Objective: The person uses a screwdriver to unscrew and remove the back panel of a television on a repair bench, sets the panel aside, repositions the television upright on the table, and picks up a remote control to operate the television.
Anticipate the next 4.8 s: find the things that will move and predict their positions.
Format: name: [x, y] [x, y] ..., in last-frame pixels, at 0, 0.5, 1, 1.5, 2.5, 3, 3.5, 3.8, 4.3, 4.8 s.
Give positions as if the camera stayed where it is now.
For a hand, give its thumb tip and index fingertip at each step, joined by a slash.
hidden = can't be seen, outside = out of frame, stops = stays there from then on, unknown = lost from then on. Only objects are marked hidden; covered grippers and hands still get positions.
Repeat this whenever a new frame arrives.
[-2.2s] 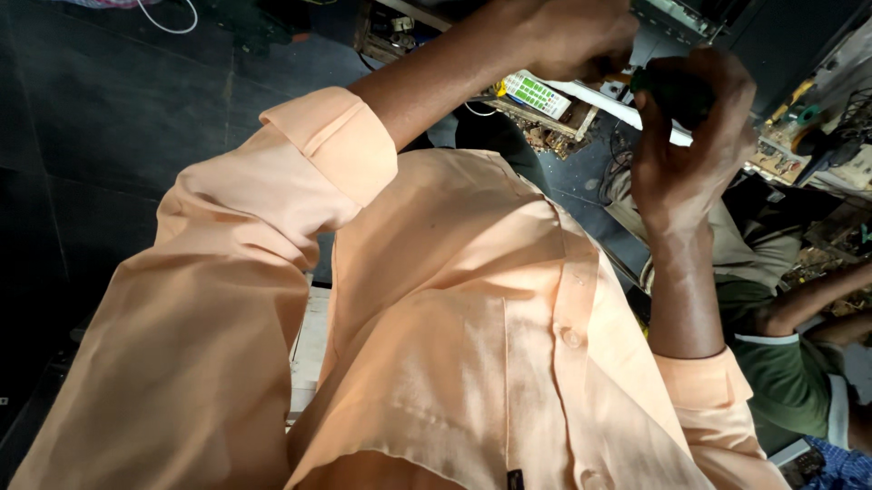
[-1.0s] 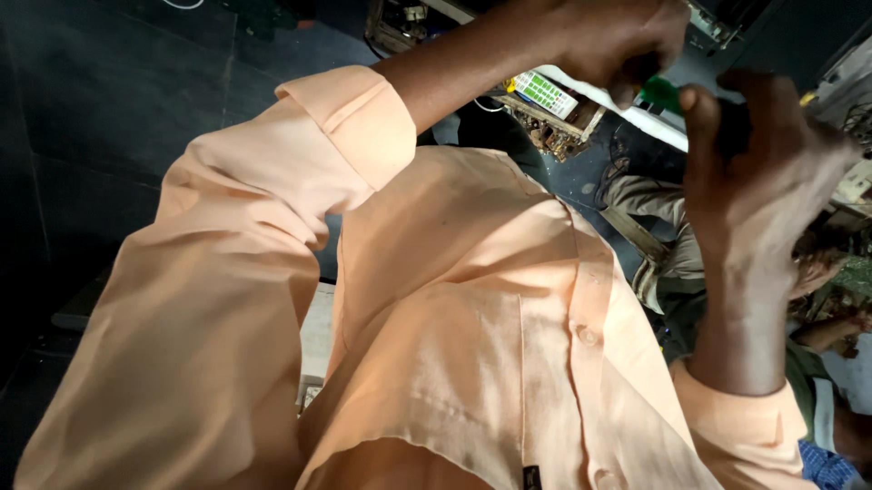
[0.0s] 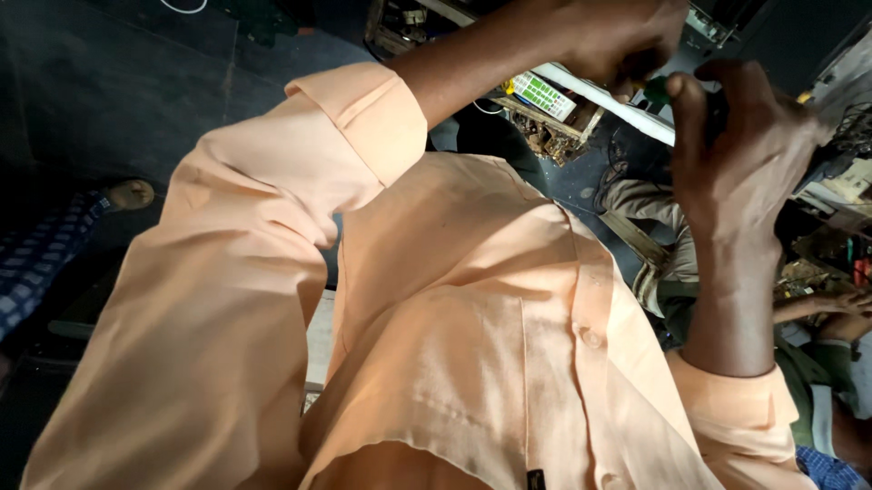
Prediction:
green-handled screwdriver with yellow shaft: [654, 93] [659, 75] [654, 75] [728, 95] [725, 109] [722, 100] [723, 110] [745, 99] [748, 95] [742, 89]
left hand: [624, 90]/[635, 71] [618, 80]/[653, 52] [597, 73]/[612, 65] [676, 92]/[681, 76] [684, 111]/[681, 97] [683, 112]/[696, 90] [681, 120]/[708, 86] [703, 114]/[728, 86] [696, 104]/[719, 84] [692, 99]/[726, 77]
right hand: [687, 99]/[703, 86] [673, 75]/[709, 48] [668, 83]/[747, 35] [748, 116]/[827, 77] [733, 104]/[791, 91] [768, 155]/[801, 124] [797, 145]/[815, 121] [821, 135]/[845, 102] [803, 124]/[853, 85] [779, 116]/[806, 101]

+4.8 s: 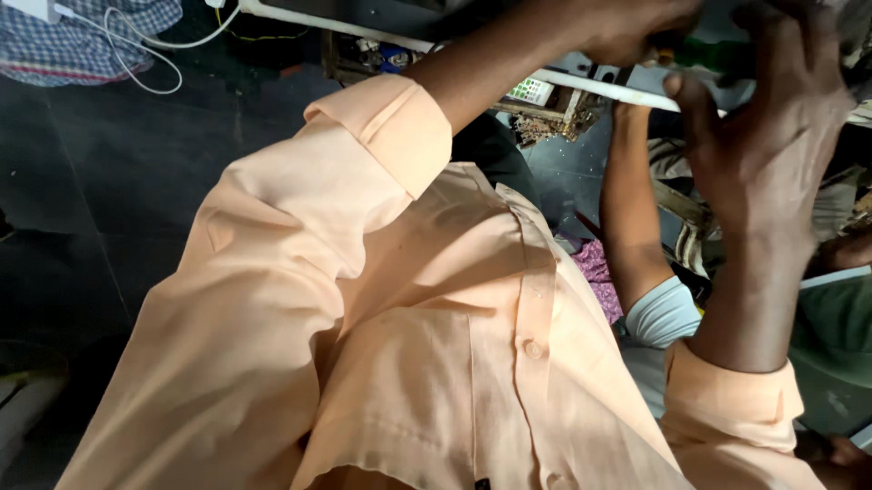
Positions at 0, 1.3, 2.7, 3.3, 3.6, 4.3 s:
green-handled screwdriver with yellow shaft: [689, 54] [668, 88] [664, 86] [668, 99] [667, 86] [670, 86]
left hand: [653, 68]/[683, 39] [633, 85]/[627, 80] [630, 91]/[627, 79] [623, 86]/[623, 79] [617, 78]/[621, 77] [590, 59]/[625, 44]
right hand: [714, 84]/[737, 64] [695, 111]/[707, 90] [671, 96]/[721, 51] [657, 86]/[720, 50] [659, 94]/[718, 48] [653, 78]/[725, 35]

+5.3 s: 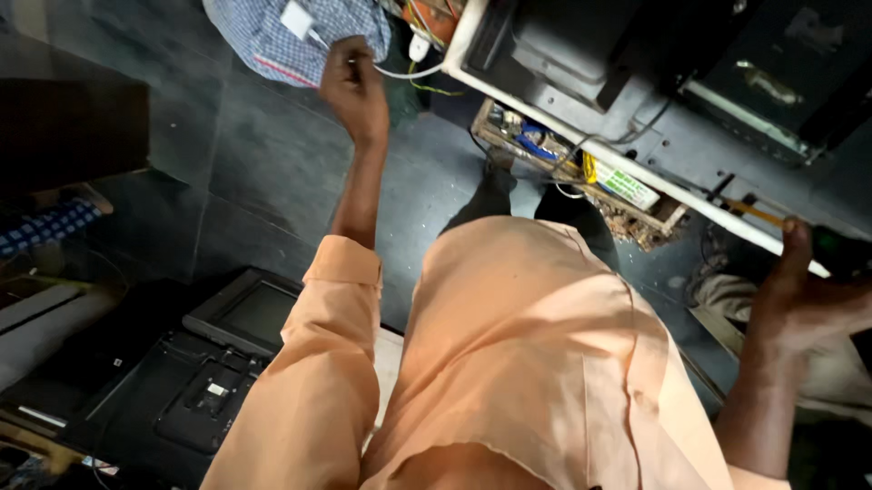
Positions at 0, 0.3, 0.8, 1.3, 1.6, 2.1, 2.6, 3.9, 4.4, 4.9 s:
green-handled screwdriver with yellow shaft: [796, 227] [790, 231] [768, 291] [648, 195] [646, 189] [646, 189] [646, 189] hidden hidden hidden
gray AV cable with colored plugs: hidden hidden hidden [433, 114] [424, 154] [412, 161] [400, 174] [572, 371] [725, 309] [799, 317]
left hand: [361, 61]/[367, 58] [429, 101]/[435, 95] [452, 43]/[449, 26] [454, 98]/[451, 104] [421, 136]/[431, 141] [362, 128]/[379, 132] [362, 125]/[373, 140] [515, 348]/[544, 349] [797, 350]/[825, 339] [791, 330]/[783, 321]
right hand: [794, 243]/[850, 238] [798, 251]/outside [787, 291]/[837, 307] [677, 208]/[663, 198] [598, 216]/[591, 209] [458, 189]/[454, 168] [435, 261]/[401, 235] [693, 312]/[664, 319] [777, 302]/[745, 282] outside

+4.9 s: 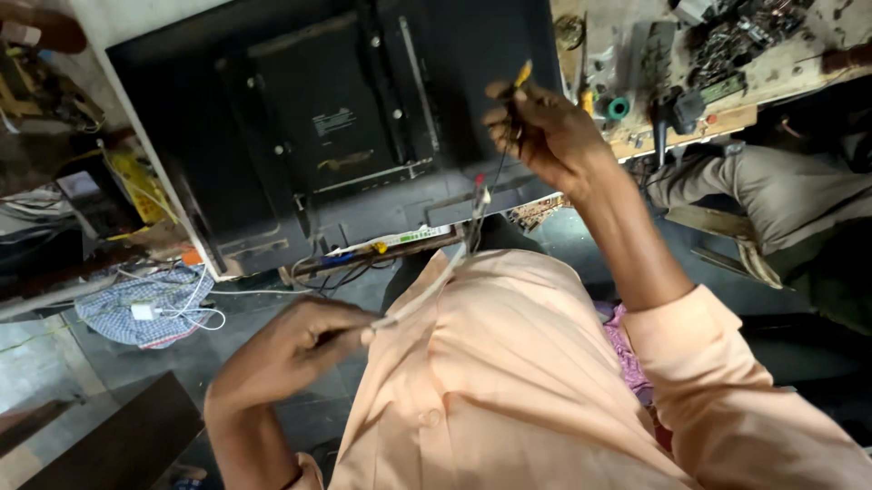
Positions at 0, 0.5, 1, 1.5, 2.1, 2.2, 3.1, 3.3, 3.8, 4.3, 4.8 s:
gray AV cable with colored plugs: [416, 305] [419, 217] [413, 179] [435, 172] [443, 180] [442, 178] [458, 190] [452, 150] [459, 147] [474, 181] [467, 180]
left hand: [371, 340]/[388, 326] [397, 231]/[399, 220] [406, 183]/[400, 165] [428, 165]/[404, 119] [424, 163]/[402, 116] [424, 162]/[402, 115] [428, 162]/[405, 121] stops
right hand: [522, 92]/[493, 95] [470, 87]/[471, 73] [461, 102]/[456, 90] [454, 106]/[453, 96] [473, 186]/[496, 173] [469, 186]/[489, 174] [512, 171]/[504, 168] [521, 117]/[508, 111] [543, 84]/[534, 70] [550, 152]/[537, 141] [543, 163]/[515, 159]

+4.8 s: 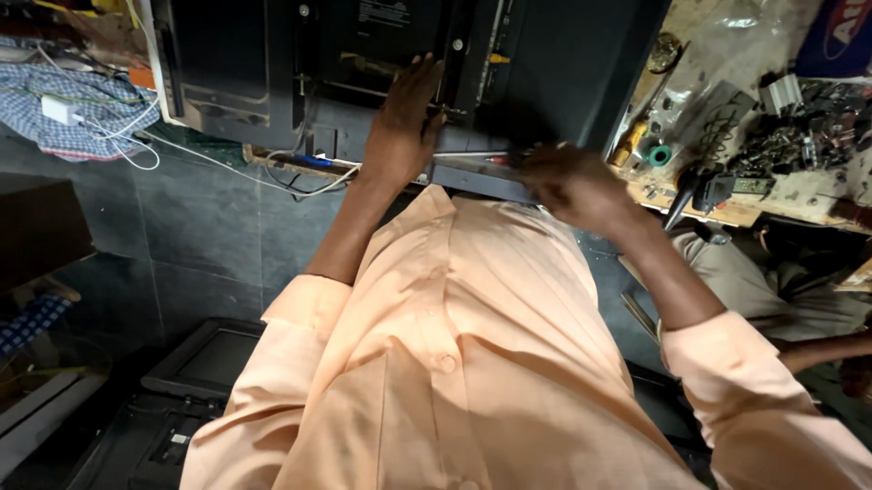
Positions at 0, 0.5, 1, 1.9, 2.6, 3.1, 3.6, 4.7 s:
black flat-screen television: [402, 48] [402, 48] [402, 48] [402, 48] [402, 48] [402, 48] outside [209, 34]
left hand: [440, 118]/[436, 63] [438, 117]/[436, 63] [438, 117]/[437, 61] [446, 112]/[438, 55] [488, 44]/[460, 23] [495, 31]/[465, 0] outside outside
right hand: [542, 177]/[519, 159] [504, 150]/[501, 139] [512, 53]/[512, 42] [502, 42]/[509, 29] [631, 82]/[630, 89] [653, 60]/[644, 61] outside unknown

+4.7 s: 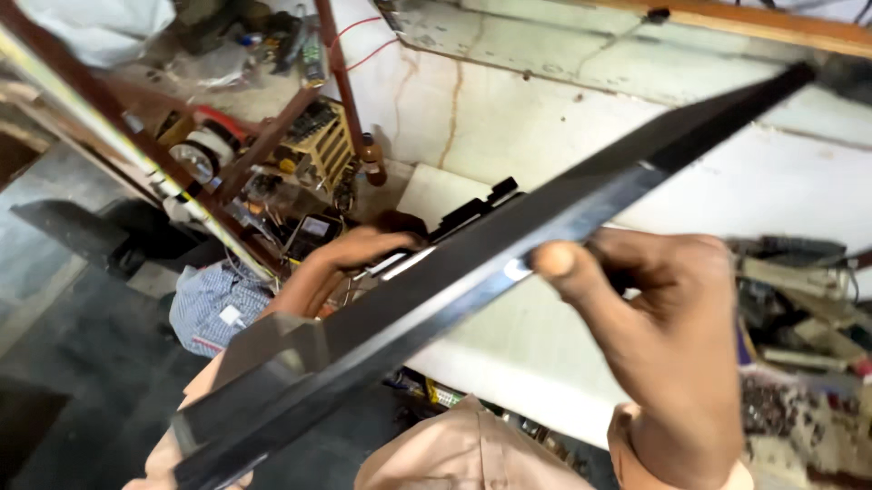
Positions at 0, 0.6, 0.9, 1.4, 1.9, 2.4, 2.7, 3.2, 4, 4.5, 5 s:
black flat-screen television: [470, 286] [310, 210] [342, 202] [313, 229] [262, 215] [390, 168] [478, 167] [533, 179] [533, 174] [530, 168] [550, 225]
left hand: [411, 242]/[410, 252] [287, 162]/[313, 138] [275, 214]/[293, 157] unknown
right hand: [544, 244]/[577, 290] [409, 170]/[440, 234] [524, 263]/[509, 283] [480, 308]/[441, 311] [482, 296]/[445, 292] [653, 255]/[637, 241] [718, 245]/[711, 219] [714, 225]/[704, 201] [708, 204]/[701, 186] [708, 187]/[689, 183] [515, 362]/[509, 357]

